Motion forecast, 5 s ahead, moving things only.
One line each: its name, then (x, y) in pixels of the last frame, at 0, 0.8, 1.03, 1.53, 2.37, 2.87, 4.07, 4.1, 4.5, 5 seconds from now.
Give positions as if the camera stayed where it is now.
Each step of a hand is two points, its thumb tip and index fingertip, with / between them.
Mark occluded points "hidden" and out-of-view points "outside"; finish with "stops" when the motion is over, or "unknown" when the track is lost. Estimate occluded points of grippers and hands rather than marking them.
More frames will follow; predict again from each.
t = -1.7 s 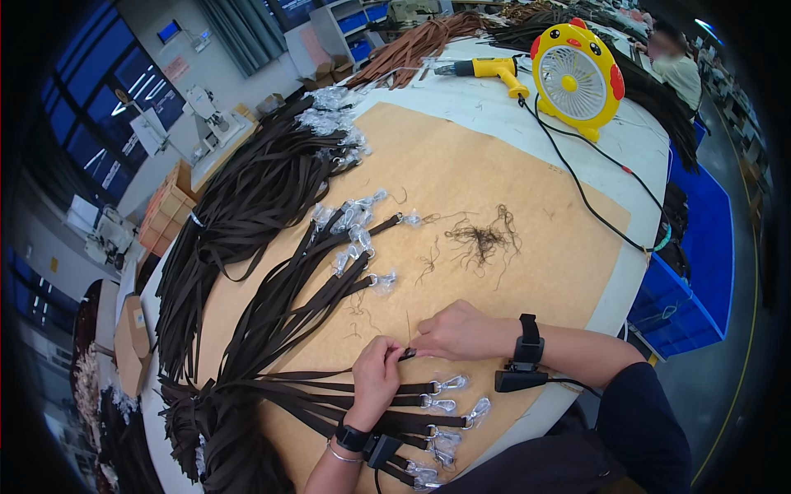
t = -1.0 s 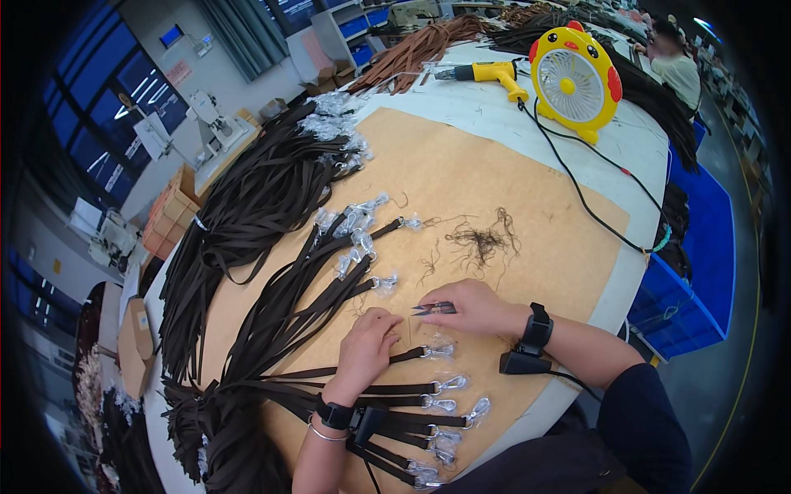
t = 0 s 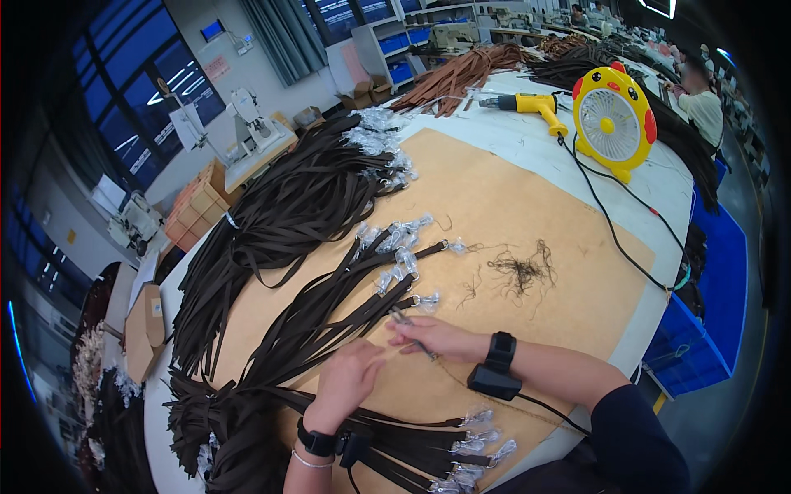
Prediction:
metal thread snips: (409, 327) (483, 282) (469, 314) (474, 295) (441, 361) hidden (436, 361) stops
dark strap with metal clasp: (383, 419) (398, 407) stops
dark strap with metal clasp: (346, 336) (363, 372) (361, 375) (367, 380) (363, 378) stops
dark strap with metal clasp: hidden (355, 364) (357, 353) (358, 343) (368, 346) stops
left hand: (384, 369)/(384, 357) (400, 355)/(401, 348) (412, 357)/(414, 340) (423, 352)/(411, 316) (433, 370)/(425, 359) (434, 369)/(423, 361) (421, 362)/(420, 362) stops
right hand: (400, 323)/(392, 332) (479, 287)/(473, 298) (460, 321)/(459, 317) (464, 304)/(463, 292) (453, 365)/(453, 355) unknown

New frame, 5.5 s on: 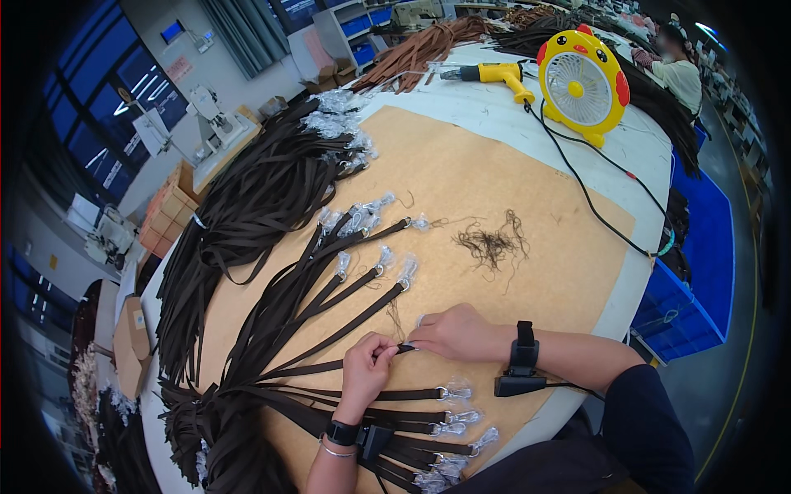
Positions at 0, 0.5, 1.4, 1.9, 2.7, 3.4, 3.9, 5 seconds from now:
metal thread snips: (408, 346) (431, 337) (431, 335) (429, 329) (427, 320) (418, 318) (420, 319) (413, 341)
left hand: (393, 349)/(391, 350) (387, 336)/(388, 336) (373, 335)/(372, 316) (391, 336)/(390, 308) (384, 336)/(378, 316) (381, 339)/(388, 329) (368, 339)/(367, 314) (391, 342)/(394, 343)
right hand: (418, 349)/(420, 341) (429, 351)/(426, 340) (426, 345)/(424, 335) (404, 322)/(412, 309) (418, 342)/(432, 339) (412, 336)/(421, 345) (414, 340)/(425, 345) (423, 345)/(420, 333)

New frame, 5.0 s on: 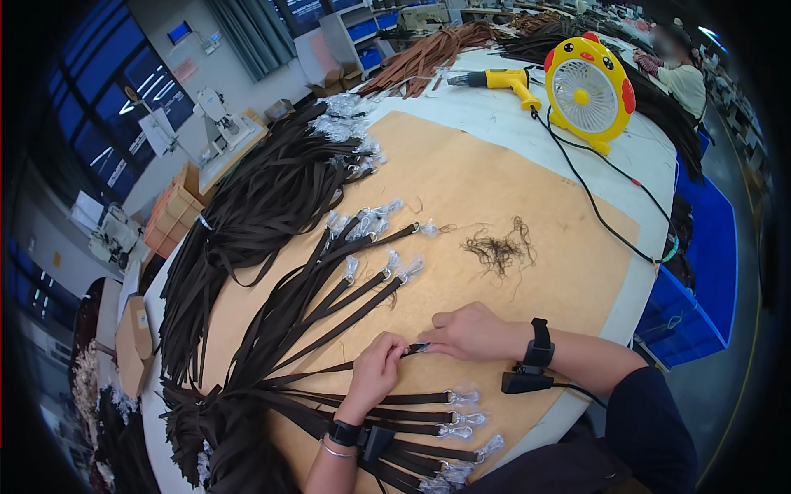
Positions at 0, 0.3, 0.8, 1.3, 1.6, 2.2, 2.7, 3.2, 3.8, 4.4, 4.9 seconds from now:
metal thread snips: (420, 346) (419, 346) (418, 347) (417, 346) (414, 346) (429, 342) (445, 352) (435, 349) (429, 350) (424, 364) (418, 366)
left hand: (398, 346)/(402, 347) (398, 346)/(404, 348) (402, 348)/(405, 348) (394, 347)/(401, 349) (395, 348)/(401, 349) (366, 326)/(376, 302) (371, 354)/(370, 348) (406, 369)/(402, 364) (404, 371)/(402, 369) stops
right hand: (430, 350)/(427, 338) (433, 351)/(434, 342) (435, 348)/(435, 344) (428, 349)/(425, 342) (426, 351)/(429, 345) (437, 355)/(440, 338) (449, 354)/(448, 349) (436, 360)/(437, 350) (428, 365)/(426, 351) (431, 370)/(428, 359) (427, 375)/(434, 364)

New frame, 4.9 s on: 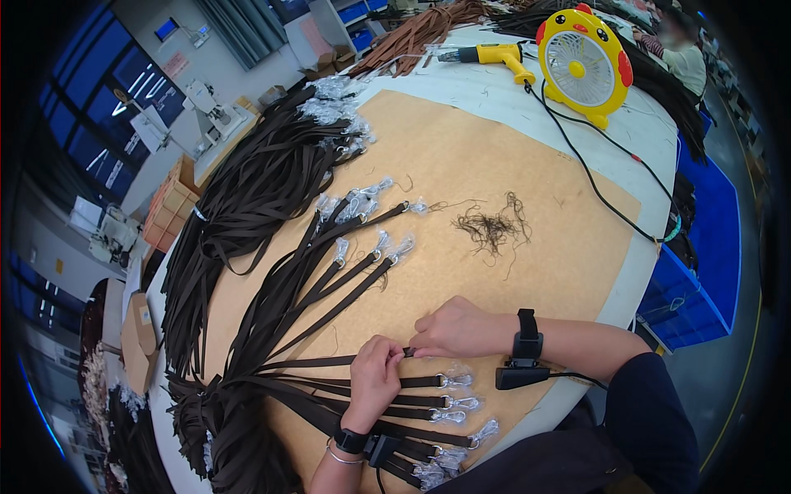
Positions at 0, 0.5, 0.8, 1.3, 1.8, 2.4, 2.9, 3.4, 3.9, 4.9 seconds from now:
metal thread snips: (412, 350) (430, 318) (423, 326) (413, 335) (422, 302) (342, 324) (480, 218) (453, 265) (448, 286) (432, 330)
dark strap with metal clasp: (341, 361) (344, 360) (344, 360) (344, 360) (344, 360) (340, 361) (354, 397) (373, 387) stops
dark strap with metal clasp: (330, 316) (330, 316) (330, 316) (330, 316) (330, 316) (330, 316) (330, 316) (329, 314) (346, 358) (345, 357)
left hand: (398, 357)/(396, 353) (373, 324)/(371, 325) (376, 323)/(376, 315) (386, 342)/(380, 341) (379, 341)/(379, 331) (324, 345)/(315, 329) (363, 369)/(356, 365) (363, 293)/(360, 283) (406, 317)/(403, 312) (416, 334)/(417, 331)
right hand: (420, 359)/(428, 346) (420, 337)/(427, 322) (417, 343)/(426, 328) (418, 343)/(420, 334) (429, 309)/(422, 301) (342, 329)/(347, 347) (472, 216)/(462, 229) (450, 268)/(449, 288) (441, 300)/(442, 288) (447, 334)/(439, 321)

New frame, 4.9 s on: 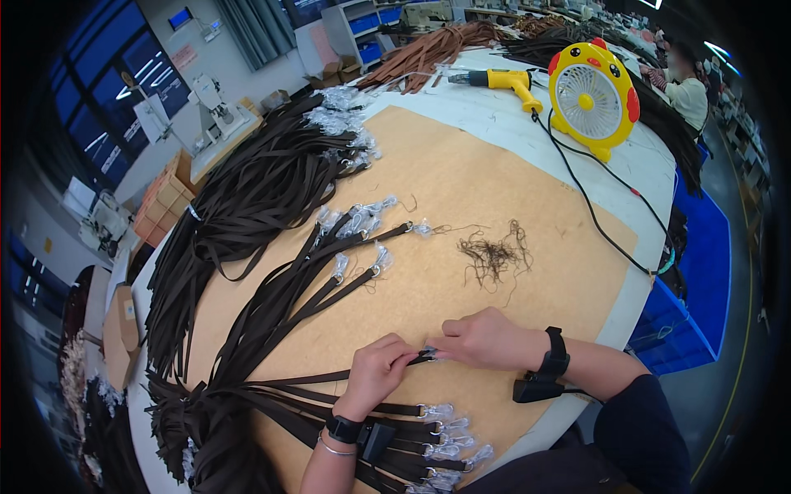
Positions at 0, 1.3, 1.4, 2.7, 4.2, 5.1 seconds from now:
left hand: (413, 355)/(414, 353) (406, 357)/(409, 351) (406, 356)/(409, 352) (402, 367)/(395, 357) (411, 360)/(409, 364) (408, 360)/(408, 367)
right hand: (444, 356)/(437, 344) (436, 359)/(439, 350) (435, 359)/(438, 350) (444, 365)/(438, 350) (438, 371)/(445, 359) (434, 372)/(441, 362)

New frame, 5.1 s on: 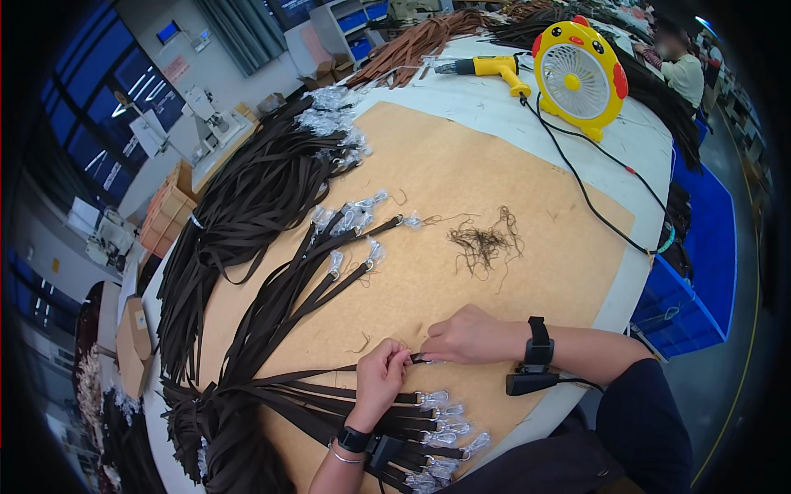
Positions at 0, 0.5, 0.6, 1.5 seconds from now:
metal thread snips: (418, 356) (446, 348) (441, 336) (360, 343)
left hand: (406, 350)/(405, 357) (390, 337)/(398, 314) (383, 340)/(393, 314) (361, 379)/(343, 357)
right hand: (430, 362)/(437, 351) (440, 364)/(437, 351) (437, 350)/(436, 342) (356, 339)/(350, 352)

